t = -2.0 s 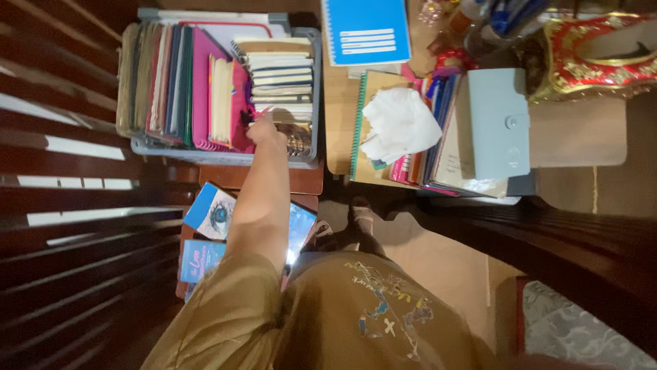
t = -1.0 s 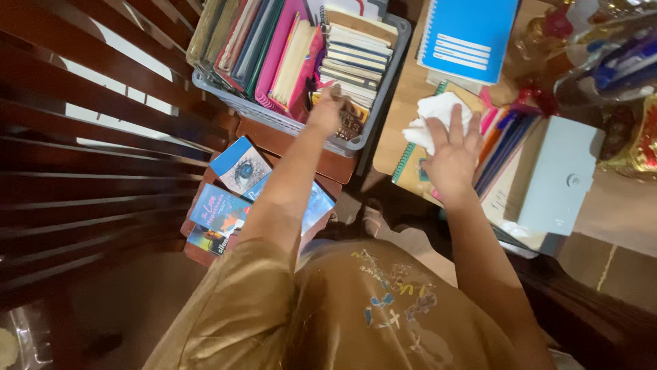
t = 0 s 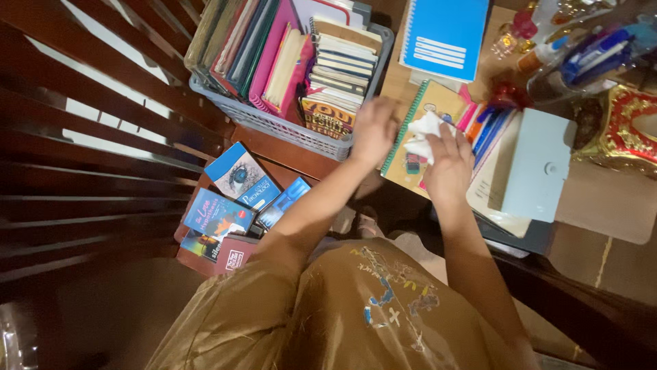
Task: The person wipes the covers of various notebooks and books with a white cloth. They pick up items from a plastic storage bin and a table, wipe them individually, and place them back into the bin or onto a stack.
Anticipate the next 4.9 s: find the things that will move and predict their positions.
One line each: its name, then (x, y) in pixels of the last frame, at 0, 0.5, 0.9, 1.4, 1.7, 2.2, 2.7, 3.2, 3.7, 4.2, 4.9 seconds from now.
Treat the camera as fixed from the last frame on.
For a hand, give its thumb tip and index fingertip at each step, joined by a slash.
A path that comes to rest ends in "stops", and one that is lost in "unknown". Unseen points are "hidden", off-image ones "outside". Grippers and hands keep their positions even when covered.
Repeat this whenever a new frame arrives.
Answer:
white cloth: (427, 134) (426, 125) (426, 119) (556, 155) (518, 156) (512, 159) (514, 156) (506, 152) (477, 155) (473, 150) (449, 78)
tan GIRL spiral notebook: (423, 136) (423, 136) (423, 136) (423, 136) (423, 136) (423, 136) (423, 136) (423, 136) (435, 117) (447, 77) (440, 106)
bright pink notebook: (467, 116) (467, 116) (467, 116) (467, 116) (467, 116) (459, 147) (466, 140) (458, 101) (485, 150) (478, 150) (492, 244)
left hand: (391, 124)/(390, 106) (346, 112)/(341, 95) (377, 105)/(375, 83) (477, 170)/(477, 150) (469, 162)/(477, 146) (450, 137)/(453, 136) (458, 148)/(457, 139) (417, 105)/(416, 86) (429, 142)/(422, 126) (415, 96)/(408, 75) (409, 113)/(407, 75)
right hand: (431, 165)/(428, 136) (422, 155)/(422, 124) (423, 144)/(430, 119) (526, 171)/(561, 158) (494, 182)/(523, 160) (495, 188)/(520, 162) (496, 185)/(519, 161) (508, 178)/(523, 151) (477, 185)/(477, 155) (468, 181)/(465, 155) (444, 95)/(450, 61)

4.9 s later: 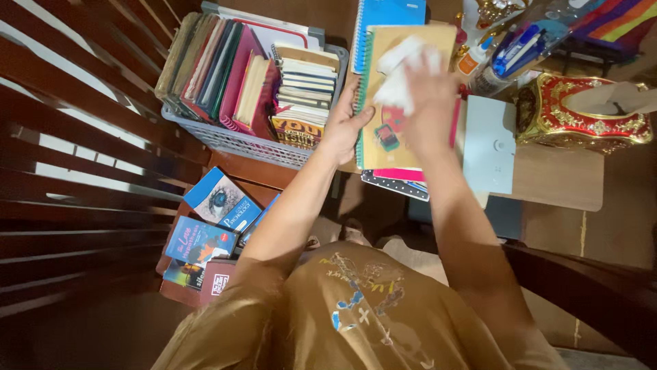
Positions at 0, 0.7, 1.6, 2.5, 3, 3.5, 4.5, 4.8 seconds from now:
white cloth: (403, 72) (422, 77) (437, 131) (418, 73) (434, 58) (403, 120) (476, 99) (372, 82)
tan GIRL spiral notebook: (402, 101) (389, 118) (392, 89) outside (386, 13) stops
black polka-dot notebook: (395, 185) (395, 185) (395, 185) (395, 185) (395, 185) (358, 131) (341, 45) hidden
left hand: (376, 109)/(370, 75) (366, 111)/(368, 86) (363, 89)/(355, 62) (356, 70)/(344, 52) (355, 73)/(340, 59) (382, 134)/(381, 133) (360, 96)/(353, 63) (373, 115)/(367, 69)
right hand: (402, 88)/(403, 57) (438, 91)/(421, 68) (439, 123)/(456, 108) (416, 68)/(430, 50) (428, 75)/(443, 42) (403, 143)/(400, 111) (468, 102)/(488, 82) (372, 113)/(376, 69)

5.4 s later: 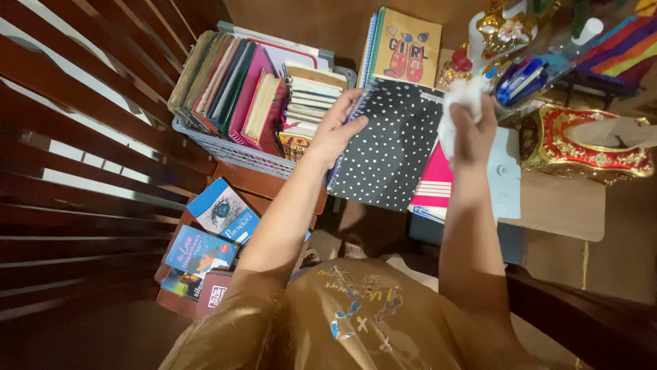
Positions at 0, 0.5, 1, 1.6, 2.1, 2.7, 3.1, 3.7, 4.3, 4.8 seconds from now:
white cloth: (462, 105) (409, 112) (400, 82) (396, 139) (447, 140) (429, 111) (436, 104) (421, 125) (402, 123) (420, 117)
tan GIRL spiral notebook: (407, 53) (407, 53) (407, 53) (407, 53) (407, 53) (407, 53) outside (389, 20) (336, 41) (268, 137)
black polka-dot notebook: (388, 144) (400, 95) (398, 128) (381, 67) (440, 75) (419, 60) (424, 52) (436, 60) (401, 61) (374, 104)
blue spiral notebook: (369, 46) (369, 46) (369, 46) (369, 46) (369, 46) (369, 46) outside (382, 19) (330, 46) (273, 132)
left hand: (365, 119)/(365, 90) (390, 116)/(394, 96) (387, 134)/(395, 117) (393, 96)/(399, 84) (393, 103)/(397, 99) (374, 85)/(365, 60) (386, 73)/(372, 65) (408, 77)/(387, 70) (350, 83)/(339, 75) (315, 162)/(307, 151)
right hand: (453, 106)/(471, 83) (390, 135)/(405, 108) (392, 109)/(405, 75) (384, 163)/(402, 122) (454, 117)/(474, 86) (432, 96)/(448, 80) (445, 80)/(458, 72) (409, 134)/(430, 111) (401, 134)/(410, 111) (395, 134)/(432, 102)

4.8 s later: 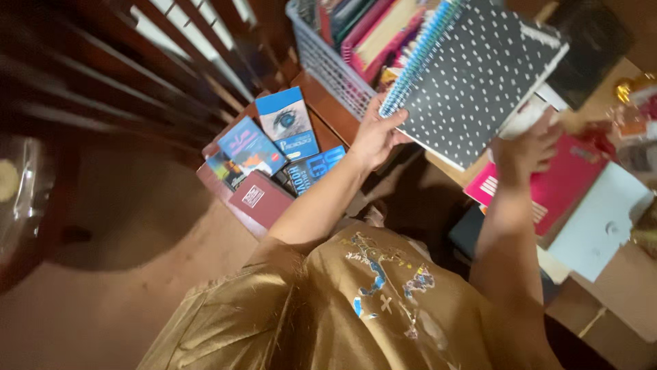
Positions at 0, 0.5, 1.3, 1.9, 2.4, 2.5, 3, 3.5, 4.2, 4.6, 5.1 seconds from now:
white cloth: (525, 119) (506, 141) stops
tan GIRL spiral notebook: (426, 60) (371, 78) (429, 56) (508, 83) (563, 101) stops
black polka-dot notebook: (477, 80) (424, 96) (456, 101) (610, 90) (550, 25) (547, 12) (499, 17) (470, 38) (416, 62) (415, 60) (402, 61)
blue spiral notebook: (418, 57) (367, 73) (413, 52) (543, 54) (547, 51) (548, 50) (553, 47) stops
brown book with yellow YOU lettering: (396, 84) (396, 84) (396, 84) (396, 84) (396, 84) (396, 84) (394, 92) (395, 99) (404, 113) (403, 107) (403, 103)
left hand: (405, 112)/(400, 96) (357, 136)/(351, 114) (385, 115)/(391, 97) (513, 82)/(476, 69) (452, 5)/(460, 1) (454, 4)/(456, 1) (423, 98)/(429, 76) (418, 99)/(423, 91) (395, 84)/(394, 72) (398, 79)/(400, 77) (394, 78)/(398, 75)
right hand: (488, 124)/(551, 110) (520, 90)/(480, 72) (514, 109)/(531, 87) outside (601, 55)/(612, 32) (605, 36)/(618, 16) (545, 32)/(556, 4) (517, 42)/(523, 19) (446, 79)/(442, 62) (443, 77)/(439, 57) (430, 70)/(429, 62)

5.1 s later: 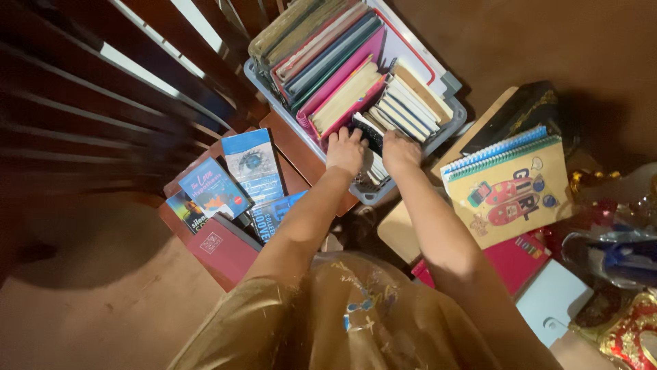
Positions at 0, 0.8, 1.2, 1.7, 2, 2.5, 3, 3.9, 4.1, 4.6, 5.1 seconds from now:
tan GIRL spiral notebook: (510, 194) (510, 194) (510, 194) (510, 194) (510, 194) (510, 194) (510, 194) (505, 197) (504, 198) (508, 152) (445, 112)
left hand: (359, 150)/(363, 146) (358, 147)/(356, 145) (357, 143)/(352, 143) (352, 153)/(358, 150) (354, 152)/(358, 154) (350, 154)/(358, 148) (354, 149)/(362, 129) (471, 181)/(464, 162) (472, 170)/(472, 159) (434, 142)/(434, 143) (375, 158)/(374, 146)
right hand: (393, 146)/(394, 137) (386, 145)/(386, 145) (386, 145)/(387, 146) (397, 146)/(398, 140) (394, 145)/(393, 141) (392, 143)/(391, 146) (388, 147)/(394, 142) (515, 172)/(577, 162) (528, 168)/(585, 160) (561, 121)/(600, 115) (477, 118)/(487, 95)

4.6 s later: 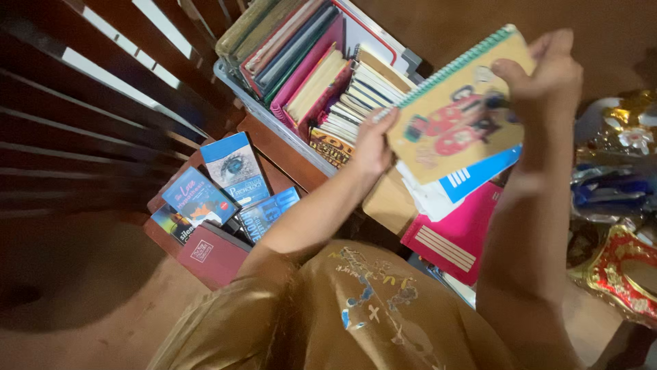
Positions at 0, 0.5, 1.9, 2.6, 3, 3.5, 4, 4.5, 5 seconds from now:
tan GIRL spiral notebook: (464, 108) (399, 77) (347, 118) (342, 118) (341, 118) (336, 118) hidden hidden hidden
blue spiral notebook: (477, 173) (477, 173) (477, 173) (477, 173) (477, 173) (477, 173) (505, 105) (493, 103) (433, 71)
brown book with yellow YOU lettering: (333, 148) (337, 156) (341, 163) (338, 157) (340, 151) (336, 147) (332, 143) (332, 143) hidden
left hand: (394, 108)/(395, 109) (347, 139)/(344, 128) (332, 141)/(327, 132) (330, 136)/(325, 126) (329, 134)/(325, 119) (335, 124)/(304, 131) (387, 123)/(382, 117) (418, 115)/(420, 110) (342, 134)/(355, 124)
right hand: (503, 67)/(536, 55) (428, 75)/(432, 51) (370, 129)/(373, 104) (367, 135)/(366, 134) (360, 122)/(359, 123) (365, 131)/(360, 122) (439, 104)/(447, 84) (481, 115)/(533, 85) (460, 97)/(462, 83)

